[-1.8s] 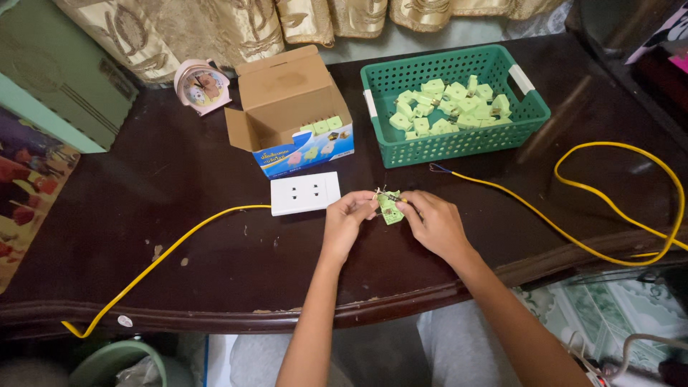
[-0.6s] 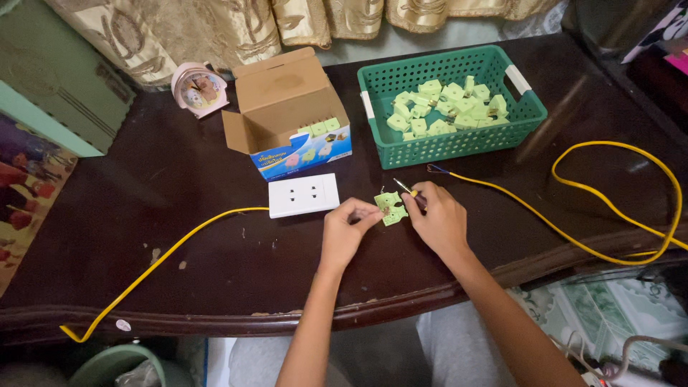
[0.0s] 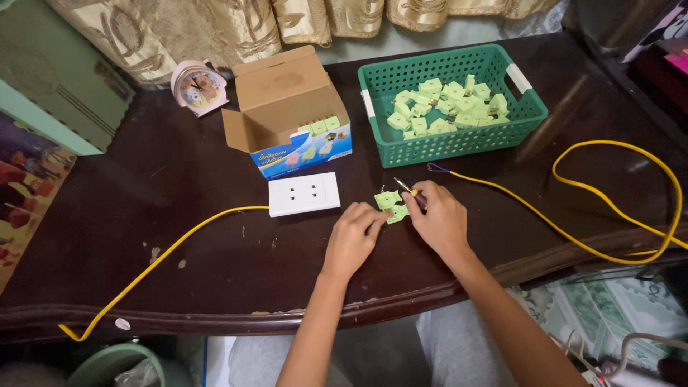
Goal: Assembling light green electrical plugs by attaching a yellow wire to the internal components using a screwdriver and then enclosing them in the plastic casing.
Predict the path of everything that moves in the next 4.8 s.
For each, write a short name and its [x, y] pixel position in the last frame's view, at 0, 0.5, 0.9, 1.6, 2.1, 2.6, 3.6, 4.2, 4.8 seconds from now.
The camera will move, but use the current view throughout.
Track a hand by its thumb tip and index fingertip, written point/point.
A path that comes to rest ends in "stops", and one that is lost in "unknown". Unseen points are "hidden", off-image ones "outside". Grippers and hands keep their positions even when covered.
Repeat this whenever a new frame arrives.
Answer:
light green two-pin plug: [392, 209] [392, 208] [394, 208] [388, 204] [388, 204] [378, 204] [387, 211] stops
maroon and yellow screwdriver: [415, 193] [415, 194] [419, 191] [420, 194] [422, 194] [435, 202] stops
left hand: [383, 220]/[388, 219] [385, 221]/[388, 222] [394, 225]/[389, 222] [385, 220]/[380, 221] [385, 219]/[379, 218] [383, 219]/[380, 218] [386, 220]/[377, 208] [363, 202]/[367, 203] [361, 202]/[366, 204]
right hand: [405, 197]/[415, 192] [405, 196]/[415, 191] [409, 195]/[421, 189] [418, 193]/[423, 191] [411, 200]/[422, 188] [381, 198]/[381, 190] [393, 222]/[395, 213] [386, 216]/[386, 208] [380, 222]/[382, 219]

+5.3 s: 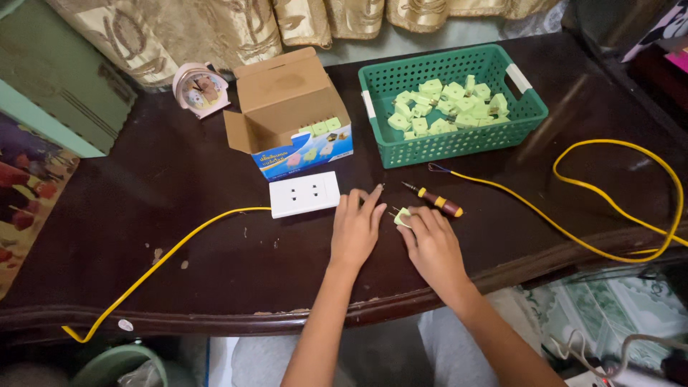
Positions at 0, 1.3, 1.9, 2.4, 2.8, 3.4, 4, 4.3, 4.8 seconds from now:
light green two-pin plug: [403, 217] [393, 208] [384, 202] [379, 203] [377, 203] [381, 198] [384, 195] [384, 195] [376, 201]
left hand: [384, 205]/[380, 190] [381, 210]/[376, 217] [371, 200]/[369, 206] [372, 201]/[370, 205] [377, 201]/[368, 198] [375, 204]/[376, 193] [391, 210]/[384, 197] [391, 209]/[385, 199] [378, 202]/[364, 201]
right hand: [398, 228]/[403, 224] [389, 215]/[397, 211] [392, 195]/[384, 191] [386, 196]/[375, 193] [384, 197]/[376, 198] [391, 191]/[382, 193] [392, 187]/[388, 191] [394, 188]/[389, 191] [384, 198]/[381, 196]

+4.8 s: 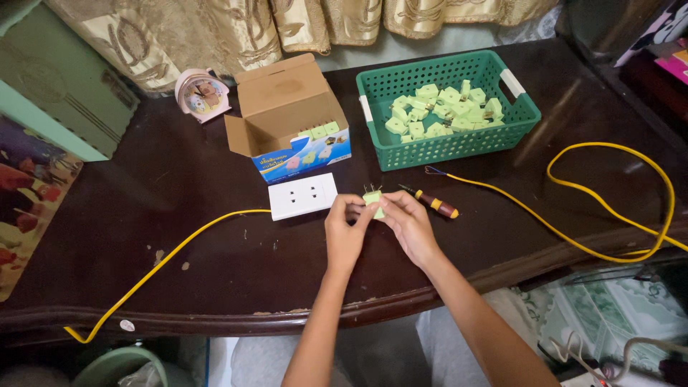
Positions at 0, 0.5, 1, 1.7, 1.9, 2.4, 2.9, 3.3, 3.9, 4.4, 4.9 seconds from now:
light green two-pin plug: [374, 203] [377, 202] [377, 191] [362, 186] [362, 187] [357, 186] [362, 187] stops
maroon and yellow screwdriver: [432, 202] [432, 202] [432, 202] [432, 202] [432, 202] [432, 202] [432, 202] [432, 202] [398, 201] [392, 203] [388, 200]
small metal screw: hidden hidden hidden hidden hidden [373, 179] [362, 187] hidden hidden hidden hidden
left hand: [376, 204]/[362, 203] [371, 205]/[368, 202] [383, 207]/[376, 189] [365, 191]/[362, 186] [362, 190]/[361, 186] [355, 187]/[360, 187] [359, 187]/[366, 192] [358, 187]/[367, 190] [357, 190]/[360, 186] [359, 190]/[360, 184] [364, 193]/[360, 184]
right hand: [382, 200]/[379, 198] [386, 196]/[380, 195] [389, 194]/[381, 189] [381, 198]/[382, 187] [379, 190]/[384, 181] [373, 180]/[374, 178] [366, 191]/[363, 187] [379, 196]/[378, 177] [391, 205]/[400, 191] [382, 207]/[389, 197] [385, 200]/[384, 194]

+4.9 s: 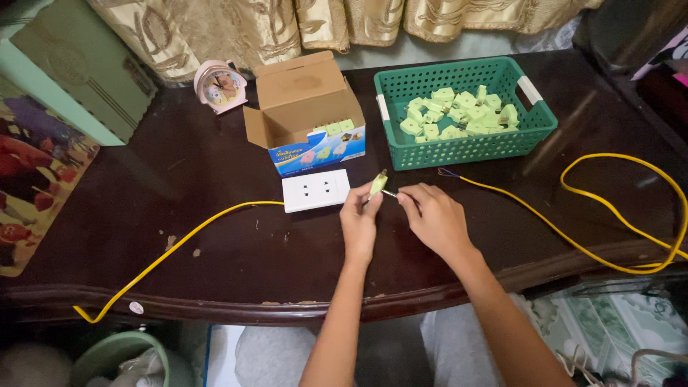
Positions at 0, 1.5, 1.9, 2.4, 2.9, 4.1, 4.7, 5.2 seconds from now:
right hand: [400, 199]/[400, 194] [398, 205]/[403, 197] [401, 212]/[410, 201] [395, 212]/[402, 196] [398, 206]/[406, 201] [399, 206]/[406, 200] [400, 211]/[411, 199] [400, 204]/[403, 195]

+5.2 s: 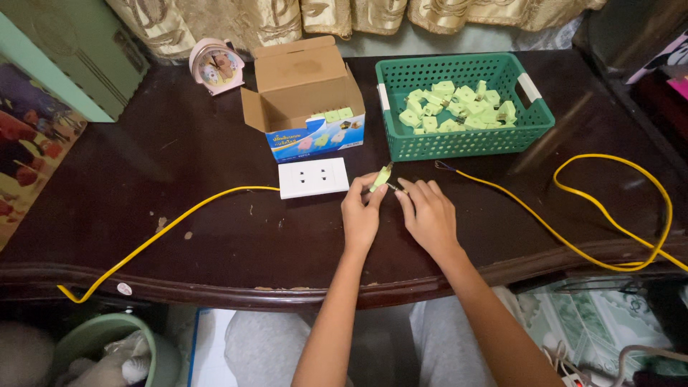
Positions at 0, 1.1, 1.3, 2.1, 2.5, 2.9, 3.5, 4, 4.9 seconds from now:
light green two-pin plug: [381, 178] [384, 178] [382, 177] [383, 179] [383, 180] [377, 178] [392, 179] [388, 174] [306, 105]
maroon and yellow screwdriver: [405, 193] [407, 200] [408, 198] [407, 200] [398, 202] [402, 211] [409, 205] [403, 201] [403, 197]
left hand: [385, 183]/[379, 174] [386, 184]/[382, 175] [383, 183]/[380, 175] [383, 184]/[381, 175] [378, 186]/[377, 176] [374, 182]/[373, 171] [382, 187]/[384, 170] [387, 209]/[380, 181] [297, 123]/[295, 119]
right hand: [396, 193]/[399, 184] [395, 203]/[407, 188] [394, 199]/[406, 192] [394, 202]/[406, 194] [394, 197]/[395, 205] [391, 185]/[401, 206] [392, 198]/[388, 199] [386, 199]/[386, 207] [389, 194]/[380, 195]

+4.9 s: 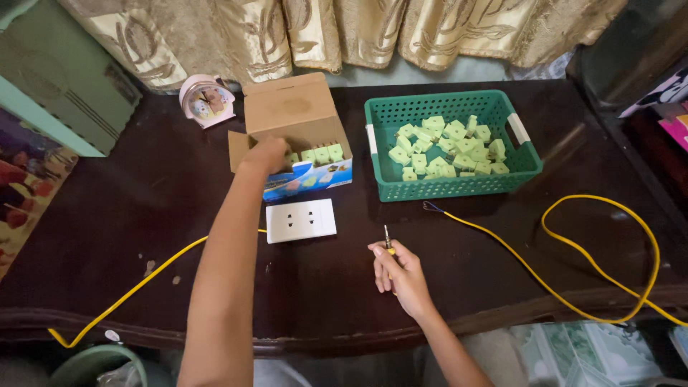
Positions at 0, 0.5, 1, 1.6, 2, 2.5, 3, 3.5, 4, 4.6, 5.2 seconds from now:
maroon and yellow screwdriver: [391, 252] [390, 255] [391, 256] [392, 256] [399, 256] [428, 235] [404, 225] [399, 225] [395, 226] [393, 224] [391, 218]
light green two-pin plug: [409, 174] [409, 174] [409, 174] [411, 163] [387, 197] [385, 244] stops
left hand: [287, 165]/[285, 159] [285, 146]/[283, 139] [400, 174]/[399, 170] [410, 162]/[414, 156] [379, 204]/[385, 186] [389, 256]/[385, 234] [387, 253]/[381, 235] stops
right hand: [377, 249]/[368, 247] [376, 254]/[368, 251] [377, 255]/[370, 252] [380, 256]/[372, 246] [397, 257]/[401, 231] [426, 239]/[432, 223] [403, 218]/[411, 208] [401, 219]/[398, 203] [394, 217]/[400, 208] [405, 212]/[393, 199] [389, 215]/[391, 198]

